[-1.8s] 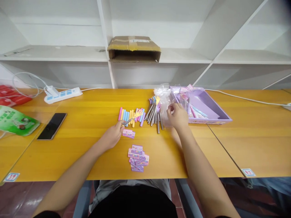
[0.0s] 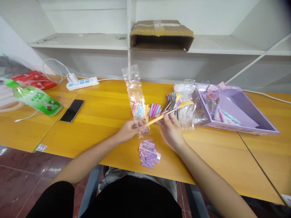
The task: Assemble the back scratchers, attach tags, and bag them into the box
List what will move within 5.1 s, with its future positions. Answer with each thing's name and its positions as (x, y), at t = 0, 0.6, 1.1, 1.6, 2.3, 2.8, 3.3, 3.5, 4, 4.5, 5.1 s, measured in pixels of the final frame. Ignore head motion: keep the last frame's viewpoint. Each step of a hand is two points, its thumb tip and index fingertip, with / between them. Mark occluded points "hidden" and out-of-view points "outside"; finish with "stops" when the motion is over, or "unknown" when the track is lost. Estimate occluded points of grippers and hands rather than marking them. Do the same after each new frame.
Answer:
yellow back scratcher: (167, 113) (147, 124) (151, 123) (149, 124) (135, 114) (132, 114) (133, 113) (134, 112) (131, 109) (135, 109) (134, 111)
clear plastic bag: (136, 100) (108, 93) (115, 100) (116, 100) (108, 95) (116, 103) (129, 109) (131, 108) (130, 107) (132, 104) (132, 106)
left hand: (147, 127)/(145, 130) (128, 107)/(129, 111) (128, 107)/(129, 111) (132, 111)/(133, 113) (126, 105)/(127, 108) (133, 111)/(133, 113) (146, 124)/(146, 127) (147, 127)/(147, 129) (143, 121)/(143, 121) (148, 128)/(147, 128) (146, 125)/(145, 123)
right hand: (164, 115)/(160, 116) (150, 128)/(145, 126) (155, 124)/(152, 125) (152, 124)/(151, 131) (151, 127)/(151, 124) (150, 128)/(149, 124) (146, 132)/(148, 124) (144, 132)/(146, 126) (149, 129)/(149, 120) (149, 130)/(148, 130) (149, 130)/(149, 130)

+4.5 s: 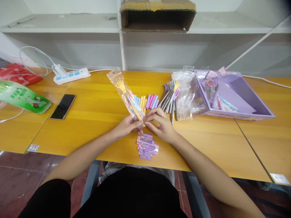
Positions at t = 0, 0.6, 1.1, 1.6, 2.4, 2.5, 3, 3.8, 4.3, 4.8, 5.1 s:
yellow back scratcher: (130, 102) (130, 103) (131, 103) (131, 104) (131, 103) (132, 104) (133, 109) (141, 159) stops
clear plastic bag: (127, 96) (127, 99) (128, 99) (128, 99) (127, 98) (128, 99) (132, 104) (141, 155) stops
purple paper tag: hidden hidden hidden hidden hidden hidden hidden (151, 124) (164, 115) (149, 119) (148, 119)
left hand: (145, 121)/(144, 121) (142, 118)/(141, 115) (145, 121)/(143, 117) (146, 127)/(142, 119) (147, 126)/(144, 119) (147, 126)/(144, 120) (133, 108)/(134, 107) (148, 153)/(156, 142) (147, 128)/(146, 127) (145, 123)/(148, 124) (147, 130)/(149, 126)
right hand: (146, 123)/(145, 123) (145, 122)/(146, 123) (146, 122)/(148, 124) (147, 121)/(150, 124) (144, 123)/(147, 127) (145, 121)/(148, 128) (141, 130)/(145, 136) (150, 133)/(153, 133) (162, 118)/(167, 121) (150, 123)/(151, 124) (153, 121)/(150, 121)

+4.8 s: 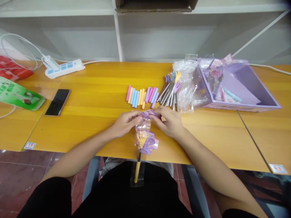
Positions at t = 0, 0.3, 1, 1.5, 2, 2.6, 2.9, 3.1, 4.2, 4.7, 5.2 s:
yellow back scratcher: (140, 156) (140, 156) (140, 156) (140, 156) (140, 156) (141, 156) (141, 156) (141, 155) (142, 157) (147, 128) (230, 74)
clear plastic bag: (140, 151) (141, 151) (141, 151) (141, 151) (141, 150) (142, 150) (142, 150) (142, 150) (143, 154) (145, 126) (233, 67)
purple paper tag: (148, 114) (147, 113) (146, 115) (146, 117) (146, 118) (146, 123) (147, 122) (146, 124) (149, 123) (125, 96) (247, 32)
left hand: (144, 118)/(147, 119) (146, 126)/(148, 120) (145, 123)/(145, 123) (145, 123)/(145, 124) (145, 124)/(147, 114) (144, 126)/(147, 120) (144, 126)/(147, 118) (144, 125)/(146, 121) (147, 130)/(146, 119) (133, 106)/(128, 101) (133, 113)/(129, 113)
right hand: (149, 117)/(151, 118) (152, 115)/(149, 115) (150, 118)/(145, 111) (150, 119)/(147, 116) (153, 112)/(154, 117) (153, 111)/(154, 117) (153, 111)/(155, 117) (152, 112)/(155, 118) (146, 128)/(151, 128) (147, 141)/(146, 138) (227, 75)/(228, 74)

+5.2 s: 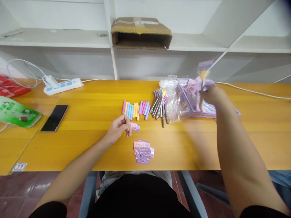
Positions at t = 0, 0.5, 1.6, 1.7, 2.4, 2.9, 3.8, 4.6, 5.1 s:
yellow back scratcher: (201, 91) (199, 96) stops
clear plastic bag: (202, 87) (199, 93) stops
purple paper tag: (205, 65) (201, 79) stops
pink handle grip: (124, 107) (124, 107) (124, 107) (124, 107) (125, 107) (122, 111) (134, 118) (138, 118) (139, 118)
pink-claw telescopic back scratcher: hidden (165, 109) (165, 109) (165, 109) (168, 108) (175, 100) (178, 105) (171, 109) (171, 109)
left hand: (130, 126)/(127, 125) (127, 123)/(125, 122) (121, 119)/(120, 118) (121, 119)/(120, 118) (124, 115)/(126, 110) (120, 115)/(119, 114) (129, 124)/(129, 121) (132, 123)/(135, 120) (131, 122)/(135, 119)
right hand: (200, 92)/(201, 91) (167, 101)/(168, 103) (165, 110)/(167, 113) (166, 110)/(167, 111) (165, 109)/(168, 112) (171, 104)/(174, 100) (175, 102)/(170, 106) (168, 104)/(162, 110) (167, 105)/(162, 110)

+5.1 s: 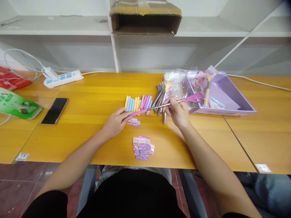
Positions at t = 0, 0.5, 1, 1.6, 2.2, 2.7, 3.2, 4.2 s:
pink handle grip: (138, 113) (139, 114) (142, 117) (143, 119) (142, 119) (143, 120) (141, 123) (115, 135)
pink-claw telescopic back scratcher: (174, 103) (174, 102) (164, 108) (162, 110) (162, 115) (160, 116) (156, 115) (150, 134)
left hand: (131, 117)/(135, 114) (131, 118)/(136, 115) (135, 122)/(140, 119) (136, 123)/(141, 121) (135, 121)/(139, 121) (136, 123)/(139, 124) (140, 128)/(141, 127) (116, 136)/(120, 134)
right hand: (170, 99)/(164, 104) (171, 99)/(164, 104) (158, 107)/(147, 107) (153, 112)/(141, 107) (160, 108)/(146, 108) (157, 110)/(143, 111) (153, 115)/(139, 107) (176, 134)/(172, 134)

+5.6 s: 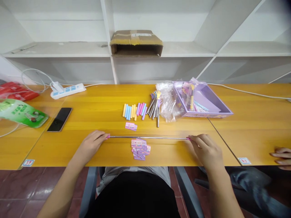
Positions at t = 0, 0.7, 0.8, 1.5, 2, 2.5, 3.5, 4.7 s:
pink handle grip: (104, 137) (128, 144) (129, 144) (130, 144) (93, 139) (94, 138) (129, 145) (115, 139)
pink-claw telescopic back scratcher: (151, 138) (143, 145) (144, 145) (144, 144) (151, 137) (150, 138) (144, 144) (146, 140)
left hand: (106, 139)/(111, 137) (133, 146)/(135, 144) (133, 146)/(135, 143) (128, 145)/(137, 142) (96, 140)/(103, 137) (98, 139)/(100, 136) (133, 147)/(135, 145) (113, 140)/(120, 138)
right hand: (188, 139)/(187, 140) (149, 145)/(147, 147) (149, 145)/(147, 147) (151, 143)/(148, 145) (194, 136)/(195, 137) (196, 137)/(195, 137) (150, 145)/(147, 147) (168, 139)/(168, 140)

